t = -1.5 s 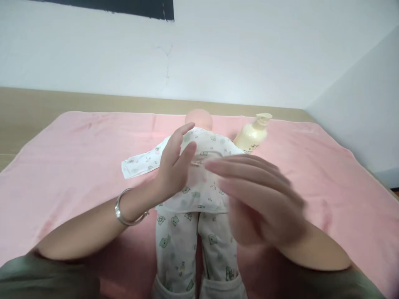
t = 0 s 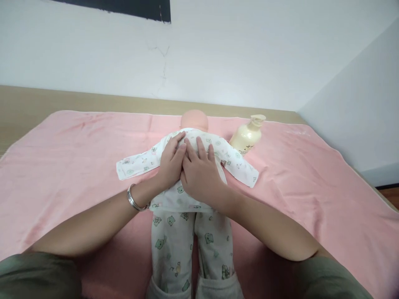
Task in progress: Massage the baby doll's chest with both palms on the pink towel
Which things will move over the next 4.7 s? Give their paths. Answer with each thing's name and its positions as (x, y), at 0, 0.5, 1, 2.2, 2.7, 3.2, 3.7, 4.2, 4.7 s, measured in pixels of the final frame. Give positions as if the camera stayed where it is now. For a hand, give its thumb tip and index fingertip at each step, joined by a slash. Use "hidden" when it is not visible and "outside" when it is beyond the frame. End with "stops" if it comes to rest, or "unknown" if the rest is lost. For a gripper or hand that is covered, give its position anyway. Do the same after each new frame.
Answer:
left hand: (185, 142)/(186, 133) (202, 158)/(202, 136) (187, 147)/(188, 135) (185, 151)/(186, 136) (192, 155)/(194, 142) (185, 143)/(187, 134) (187, 139)/(189, 134) (191, 150)/(190, 140) (191, 149)/(186, 138)
right hand: (183, 167)/(179, 146) (186, 157)/(185, 135) (196, 147)/(197, 133) (193, 151)/(194, 135) (199, 146)/(194, 133) (191, 158)/(185, 149) (194, 157)/(193, 144) (200, 146)/(202, 140) (198, 145)/(198, 132)

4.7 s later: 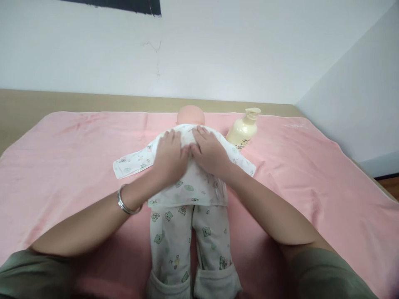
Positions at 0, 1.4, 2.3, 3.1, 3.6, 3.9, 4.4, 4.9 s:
right hand: (194, 142)/(194, 128) (195, 140)/(196, 129) (190, 151)/(188, 137) (196, 138)/(199, 129) (198, 136)/(199, 132) (189, 155)/(189, 139) (192, 141)/(196, 127) (190, 151)/(195, 135)

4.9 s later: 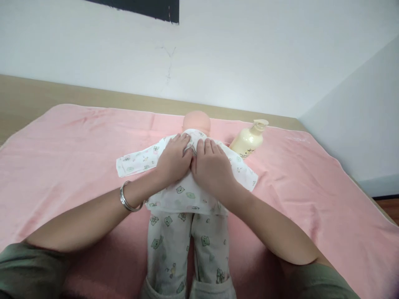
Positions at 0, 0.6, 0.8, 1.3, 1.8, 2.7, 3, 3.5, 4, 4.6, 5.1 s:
left hand: (189, 147)/(192, 140) (190, 147)/(190, 146) (188, 140)/(187, 139) (188, 146)/(188, 138) (187, 142)/(187, 134) (192, 151)/(194, 146) (190, 149)/(193, 142) (188, 149)/(191, 137) (189, 149)/(191, 138) (187, 150)/(193, 139) (215, 132)/(216, 123)
right hand: (194, 156)/(199, 140) (200, 146)/(204, 140) (193, 159)/(195, 144) (194, 155)/(199, 140) (198, 142)/(202, 136) (199, 157)/(198, 149) (197, 153)/(199, 136) (199, 148)/(193, 132) (199, 149)/(191, 134) (193, 154)/(187, 137) (217, 150)/(201, 122)

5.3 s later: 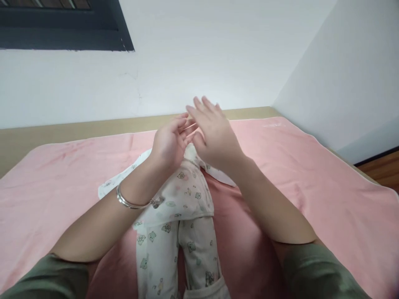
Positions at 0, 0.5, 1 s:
left hand: (186, 120)/(190, 117) (187, 111)/(204, 116) (179, 118)/(192, 119)
right hand: (199, 132)/(183, 108) (201, 120)/(204, 105) (203, 115)/(208, 126)

